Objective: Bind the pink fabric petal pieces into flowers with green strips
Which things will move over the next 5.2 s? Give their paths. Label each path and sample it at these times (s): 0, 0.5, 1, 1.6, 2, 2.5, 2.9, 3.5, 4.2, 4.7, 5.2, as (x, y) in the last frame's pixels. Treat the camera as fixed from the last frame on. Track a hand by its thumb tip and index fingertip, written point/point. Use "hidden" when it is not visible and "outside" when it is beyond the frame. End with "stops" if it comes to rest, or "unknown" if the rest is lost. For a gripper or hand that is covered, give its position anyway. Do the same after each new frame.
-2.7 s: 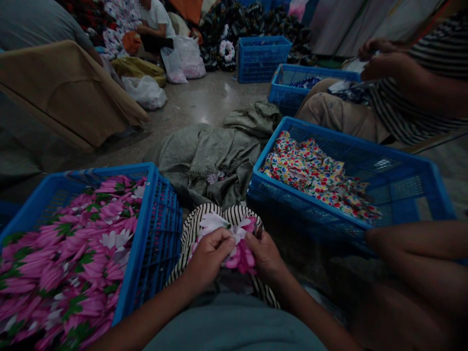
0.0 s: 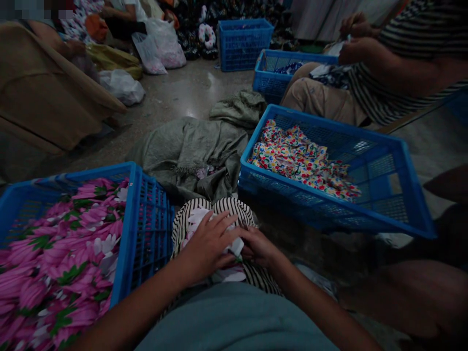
pink and white fabric flower with green base: hidden (207, 219) (220, 231) (230, 210) (234, 213) (238, 216) (221, 222) (223, 236) (215, 241) (219, 245) (220, 246)
small metal thread snips: hidden hidden hidden (253, 199) (254, 200) (261, 197) (254, 205) (242, 216) (232, 224) stops
left hand: (232, 255)/(241, 236) (202, 200)/(203, 199) (222, 217)/(222, 204) (157, 219)/(171, 218) (154, 242)/(156, 263) (229, 254)/(227, 250) (219, 213)/(222, 214) (220, 226)/(225, 225) (217, 225)/(219, 220) (222, 233)/(225, 233) (223, 234)/(226, 235)
right hand: (237, 227)/(238, 237) (227, 248)/(225, 251) unknown

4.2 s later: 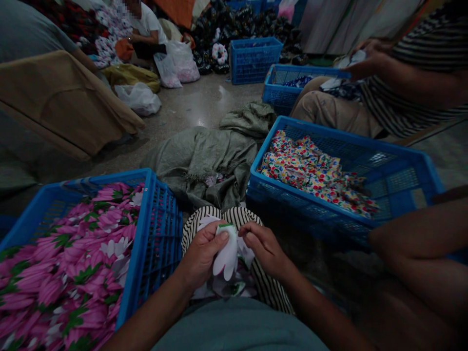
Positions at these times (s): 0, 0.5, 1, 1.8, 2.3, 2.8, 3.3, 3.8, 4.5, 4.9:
pink and white fabric flower with green base: (227, 251) (231, 256) (233, 257) (234, 257) (236, 260) (238, 250) (233, 260) (236, 262) (231, 242) (228, 241)
small metal thread snips: (244, 235) (246, 234) (245, 236) (247, 241) (257, 239) (255, 234) (257, 237) (251, 239) (252, 237) (261, 231)
left hand: (230, 234)/(231, 229) (234, 243)/(237, 243) (235, 244)/(238, 246) (237, 246)/(242, 248) (240, 249)/(244, 251) (244, 255)/(249, 236) (237, 240)/(236, 244) (236, 237)/(236, 242) (229, 225)/(227, 231) (224, 219)/(219, 221)
right hand: (247, 235)/(240, 241) (249, 232)/(245, 244) (245, 240)/(243, 250) (248, 245)/(243, 252) (259, 231)/(249, 243) (242, 238)/(246, 231) (246, 241)/(246, 237) (248, 242)/(241, 250) (250, 239)/(242, 230) (253, 231)/(247, 234)

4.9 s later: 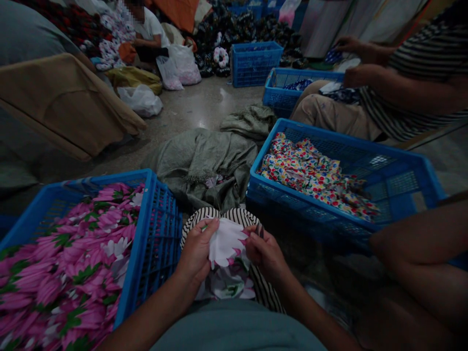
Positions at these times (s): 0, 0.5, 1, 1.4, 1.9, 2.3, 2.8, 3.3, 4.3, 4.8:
pink and white fabric flower with green base: (227, 242) (227, 242) (229, 245) (229, 245) (229, 246) (229, 243) (235, 241) (232, 233) hidden hidden
small metal thread snips: (260, 232) (258, 229) (244, 232) (245, 233) (247, 232) (248, 235) (256, 232) (256, 226) (268, 220) (263, 223)
left hand: (223, 220)/(218, 222) (223, 220)/(220, 222) (226, 224)/(223, 223) (225, 222)/(220, 223) (226, 224)/(221, 225) (224, 222)/(220, 223) (232, 233)/(223, 224) (226, 225)/(228, 229) unknown
right hand: (252, 233)/(245, 235) (251, 230)/(245, 229) (247, 235)/(236, 226) (240, 240)/(235, 235) (245, 235)/(241, 238) (244, 240)/(240, 236) (243, 232)/(244, 239) (244, 227)/(241, 234) (257, 219)/(258, 232) (243, 280)/(245, 254)

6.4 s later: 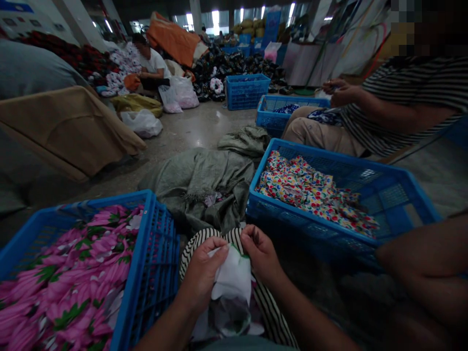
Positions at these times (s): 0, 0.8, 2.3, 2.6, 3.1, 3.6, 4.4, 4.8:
pink and white fabric flower with green base: (233, 276) (236, 296) (235, 259) (229, 257) (222, 253) (215, 250) (206, 255) (204, 272)
small metal thread snips: (256, 237) (247, 258) hidden hidden hidden (232, 228) (232, 227) (220, 253)
left hand: (229, 246)/(226, 249) (236, 256)/(232, 261) (230, 244)/(227, 255) unknown
right hand: (242, 235)/(244, 244) (244, 266)/(236, 271) (250, 231)/(240, 239) unknown

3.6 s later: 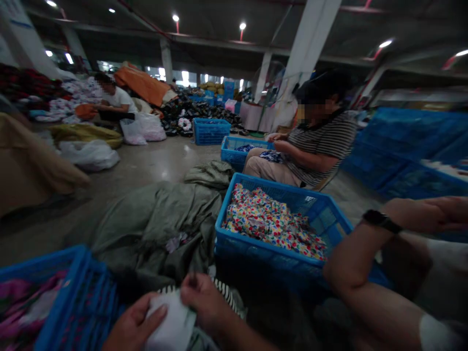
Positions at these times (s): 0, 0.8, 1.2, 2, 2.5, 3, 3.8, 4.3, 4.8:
pink and white fabric flower with green base: (170, 322) (155, 336) outside (152, 337) outside (159, 314) (146, 323) (137, 345) outside
small metal thread snips: (195, 282) (193, 283) (174, 326) (187, 299) (193, 287) hidden hidden hidden (188, 290)
left hand: (173, 302)/(171, 307) (166, 327)/(163, 335) (165, 339)/(163, 344) (146, 309)/(154, 310) (147, 323)/(148, 331) (151, 321)/(141, 333) (127, 311)/(141, 302) (113, 332)/(123, 317) outside
right hand: (180, 294)/(186, 295) (174, 297)/(179, 302) (176, 329)/(163, 347) (173, 323)/(172, 322) (174, 304)/(182, 303) (172, 297)/(179, 296) (161, 311)/(167, 320) (154, 324)/(164, 340) (182, 301)/(183, 310)

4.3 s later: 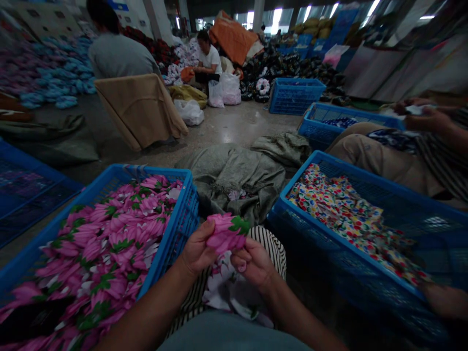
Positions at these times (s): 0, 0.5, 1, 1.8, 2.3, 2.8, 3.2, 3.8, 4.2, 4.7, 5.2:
pink and white fabric flower with green base: (227, 233) (139, 208) hidden hidden hidden hidden hidden hidden hidden hidden hidden
pink and white fabric flower with green base: hidden hidden hidden (258, 267) (248, 254) (250, 266) (244, 266) (247, 270) (247, 264) (249, 263) (252, 270)
small metal thread snips: hidden (258, 224) (265, 231) (278, 246) (281, 240) (271, 247) (269, 256) (273, 271) (262, 256) (263, 254) (265, 253)
left hand: (216, 219)/(222, 214) (157, 203)/(152, 201) (250, 300)/(260, 302) (254, 261)/(253, 250) (240, 236)/(238, 243) (251, 250)/(250, 256) (249, 245)/(250, 248) (250, 249)/(252, 254) (252, 256)/(254, 266) (251, 256)/(254, 266) (259, 259)/(259, 270)
right hand: (235, 229)/(242, 241) (253, 228)/(253, 234) (271, 235)/(271, 240) (264, 244)/(266, 250) (264, 242)/(268, 247) (257, 247)/(260, 253) (255, 259)/(255, 244) (274, 264)/(263, 267) (259, 263)/(255, 271) (261, 263)/(257, 268) (263, 258)/(265, 276)

